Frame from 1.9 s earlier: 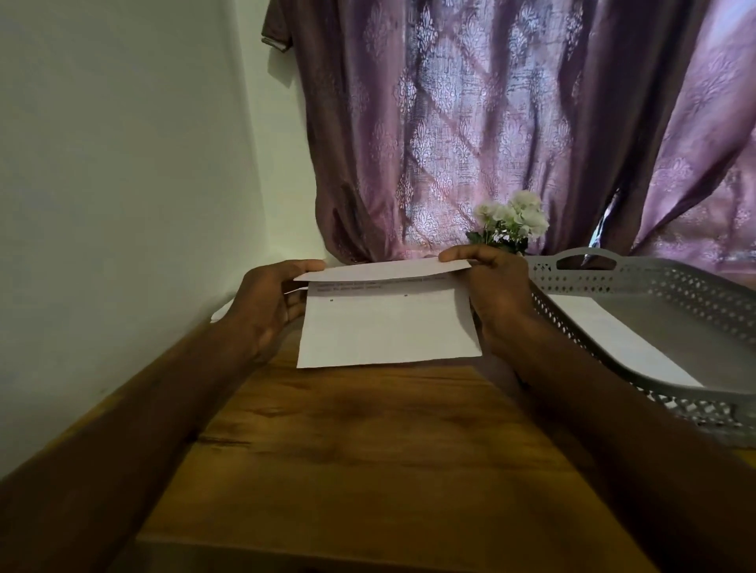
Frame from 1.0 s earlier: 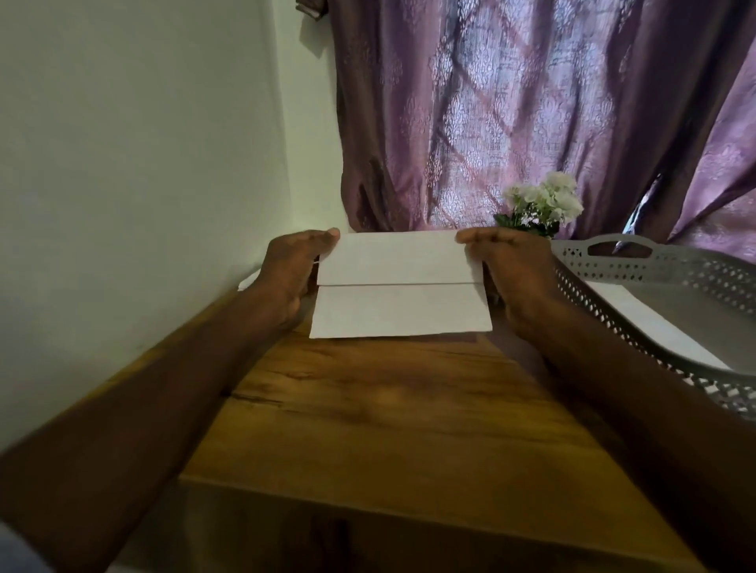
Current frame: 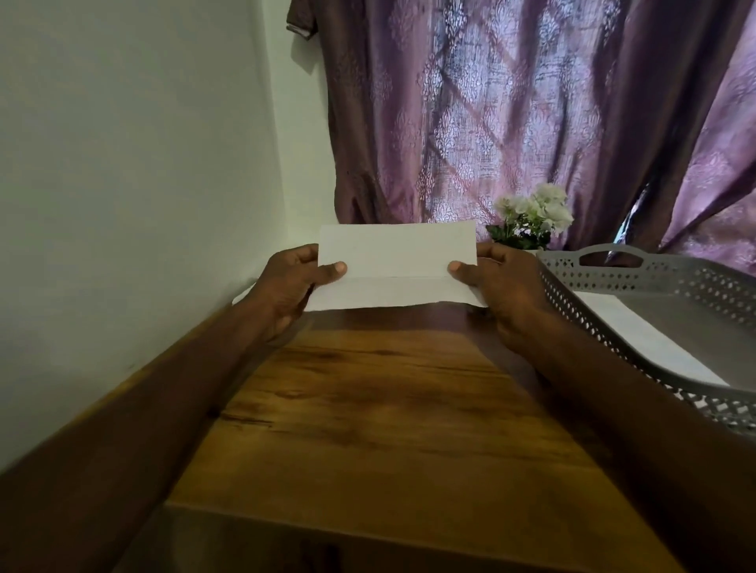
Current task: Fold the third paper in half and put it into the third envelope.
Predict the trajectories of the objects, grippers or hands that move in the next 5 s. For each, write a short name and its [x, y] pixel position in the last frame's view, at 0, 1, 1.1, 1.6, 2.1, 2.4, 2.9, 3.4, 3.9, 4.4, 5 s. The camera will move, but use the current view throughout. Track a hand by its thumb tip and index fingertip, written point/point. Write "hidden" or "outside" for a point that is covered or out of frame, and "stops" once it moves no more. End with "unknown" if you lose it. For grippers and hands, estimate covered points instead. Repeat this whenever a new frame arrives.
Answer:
folded white paper sheet: [397, 265] [402, 275] [403, 274] [407, 267] [386, 347] [393, 355] [376, 358] [376, 362] [360, 364] [379, 307] [382, 315]
left hand: [344, 269]/[340, 255] [334, 265]/[339, 254] [335, 261]/[334, 256] [352, 267]/[349, 265] [359, 270]/[355, 279] [387, 346]/[379, 319] [357, 350]/[322, 321] [369, 356]/[322, 323] [359, 352]/[329, 343] [338, 341]/[339, 333] [246, 314]/[246, 291]
right hand: [449, 268]/[458, 257] [465, 265]/[461, 245] [468, 266]/[469, 240] [461, 256]/[473, 240] [443, 324]/[438, 307] [412, 337]/[407, 322] [410, 351]/[422, 320] [409, 356]/[414, 331] [365, 342]/[388, 349] [389, 309]/[395, 299] [307, 292]/[310, 285]

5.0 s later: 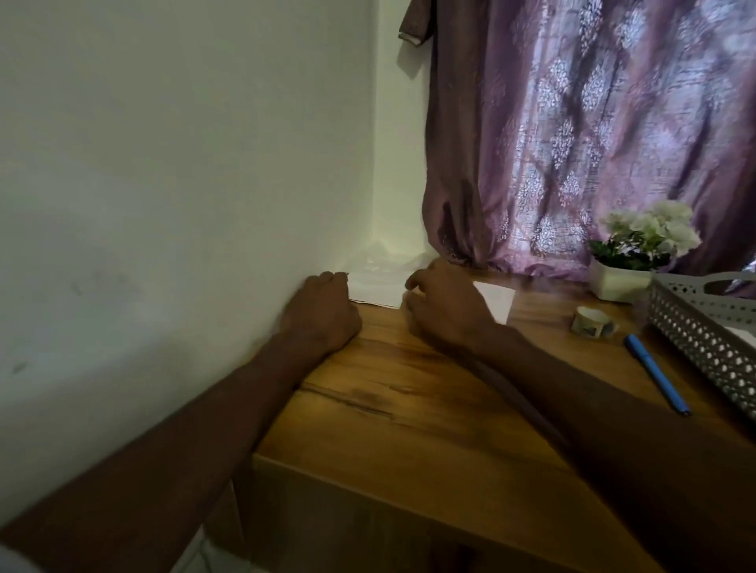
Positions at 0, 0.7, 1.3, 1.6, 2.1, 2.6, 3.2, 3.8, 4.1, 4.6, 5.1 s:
folded white paper sheet: [489, 302] [489, 302] [489, 302] [489, 302] [487, 311] [505, 315] [518, 281] [515, 249] [525, 251] [535, 268] [517, 271]
white envelope with yellow seal strip: [378, 287] [387, 273] [536, 316] [490, 314] [419, 335] [412, 356] [411, 364] [437, 375] [451, 380] [463, 390] [458, 391]
left hand: [346, 306]/[345, 284] [359, 250]/[366, 257] [522, 223]/[499, 245] [505, 286]/[496, 269] [427, 272]/[413, 262] [424, 272]/[420, 271] [428, 269]/[420, 276] [457, 272]/[456, 283] [476, 287]/[468, 286] [498, 308]/[486, 280] [492, 304]/[487, 281]
right hand: [408, 291]/[408, 284] [414, 278]/[414, 271] [568, 233]/[546, 217] [525, 238]/[523, 221] [480, 325]/[492, 323] [472, 333]/[502, 308] [502, 290]/[519, 283] [508, 257]/[509, 258] [508, 262]/[517, 261] [525, 262]/[549, 238] [511, 267]/[520, 236]

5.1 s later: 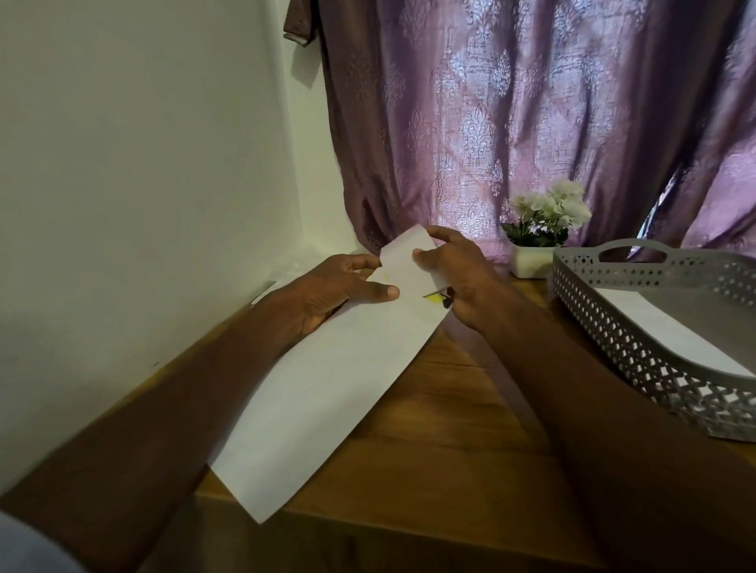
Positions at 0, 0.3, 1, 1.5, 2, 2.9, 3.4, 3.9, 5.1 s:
folded white paper sheet: [411, 260] [406, 265] [410, 277] [413, 284] [431, 289] [439, 280] [435, 278] [424, 280] [395, 283]
white envelope with yellow seal strip: [331, 385] [330, 384] [329, 386] [331, 390] [330, 393] [328, 390] [329, 388] [330, 388] [315, 384]
left hand: [398, 294]/[396, 273] [394, 285]/[396, 276] [391, 287]/[390, 275] [391, 290]/[389, 277] [387, 294]/[388, 279] [392, 306]/[390, 275] [392, 302]/[392, 273] [392, 299]/[394, 273] [376, 300]/[375, 281]
right hand: [415, 257]/[423, 226] [413, 269]/[408, 249] [416, 261]/[414, 255] [420, 267]/[414, 258] [440, 265]/[424, 258] [443, 264]/[430, 253] [439, 255]/[430, 248] [428, 261]/[420, 253] [403, 292]/[399, 267]

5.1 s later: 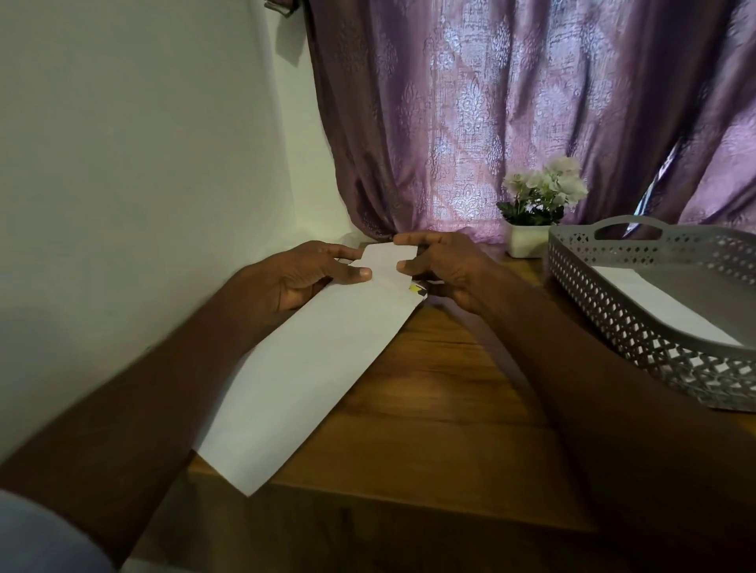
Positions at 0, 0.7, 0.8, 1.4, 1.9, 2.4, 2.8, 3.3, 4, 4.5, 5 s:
folded white paper sheet: [389, 262] [395, 259] [400, 254] [400, 256] [402, 256] [415, 259] [411, 262] [390, 257] [406, 245] [411, 234] [415, 232]
white envelope with yellow seal strip: [311, 365] [314, 353] [317, 347] [324, 345] [322, 343] [322, 343] [324, 344] [319, 345] [325, 351] [325, 349] [329, 340]
left hand: [370, 280]/[369, 262] [374, 260]/[368, 258] [375, 264]/[368, 281] [374, 269]/[370, 279] [371, 273]/[371, 279] [373, 273]/[380, 243] [371, 279]/[384, 253] [368, 258]/[361, 240] [378, 261]/[374, 237] [373, 255]/[365, 237] [370, 262]/[369, 250]
right hand: [398, 272]/[394, 247] [401, 266]/[402, 246] [404, 263]/[409, 238] [404, 264]/[417, 260] [408, 267]/[404, 262] [421, 263]/[425, 242] [419, 264]/[412, 244] [399, 245]/[401, 250] [418, 233]/[421, 241] [408, 248]/[410, 246] [421, 246]/[420, 244]

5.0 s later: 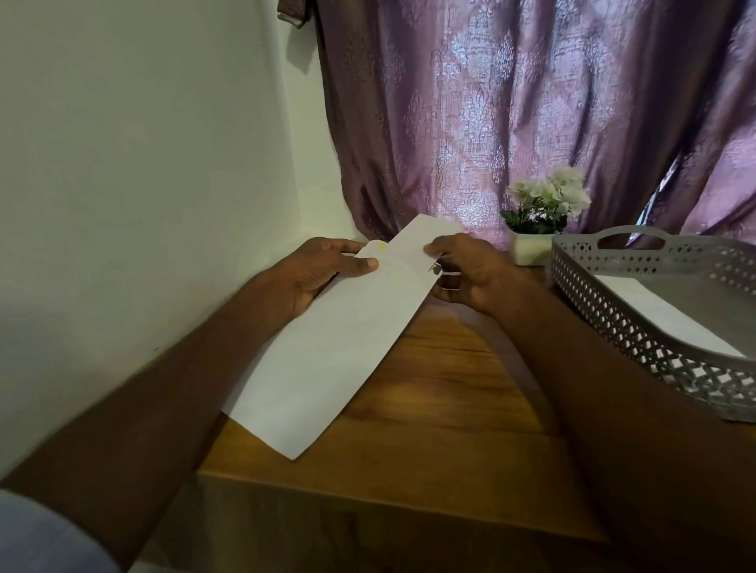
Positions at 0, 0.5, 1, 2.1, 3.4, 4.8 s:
folded white paper sheet: [419, 240] [414, 244] [407, 248] [412, 260] hidden hidden
white envelope with yellow seal strip: [333, 345] [333, 348] [334, 347] [337, 349] [340, 347] [418, 355]
right hand: [425, 253]/[425, 251] [427, 250]/[426, 249] [421, 254]/[421, 253] [412, 262]/[411, 253] [402, 228]/[418, 259] [413, 275]/[414, 262]

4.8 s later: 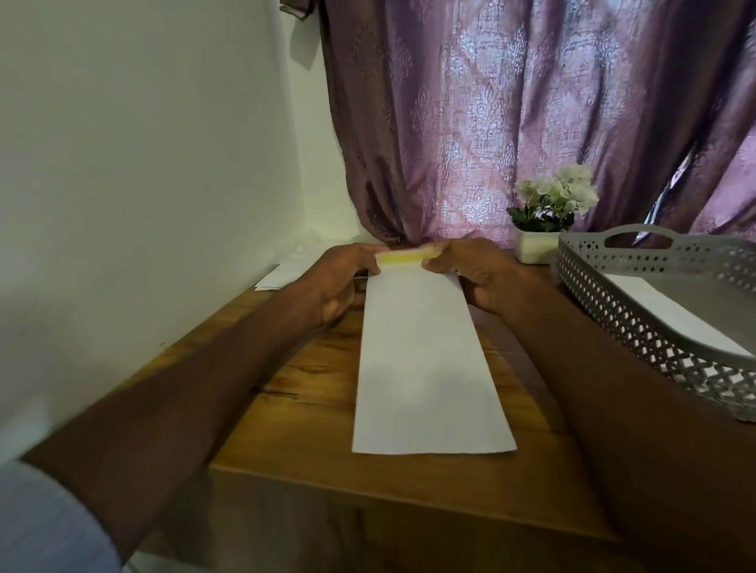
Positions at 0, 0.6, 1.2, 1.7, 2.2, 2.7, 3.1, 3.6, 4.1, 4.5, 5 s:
white envelope with yellow seal strip: [423, 352] [426, 358] [422, 358] [418, 357] [427, 352] [435, 362] [423, 319] [397, 270] [375, 352] [406, 346] [411, 346]
left hand: [373, 275]/[389, 258] [386, 252]/[387, 254] [391, 257]/[388, 259] [385, 260]/[381, 250] [362, 260]/[374, 245] [383, 259]/[378, 267] [368, 238]/[357, 253] [293, 273]/[283, 266] [287, 310]/[306, 306] [362, 340]/[348, 313] [358, 342]/[345, 311]
right hand: [419, 272]/[420, 258] [415, 270]/[416, 259] [410, 261]/[415, 249] [409, 244]/[418, 250] [424, 260]/[429, 250] [417, 259]/[413, 255] [437, 305]/[431, 308] [428, 263]/[410, 238] [429, 369]/[404, 351] [365, 342]/[374, 318] [457, 342]/[479, 319]

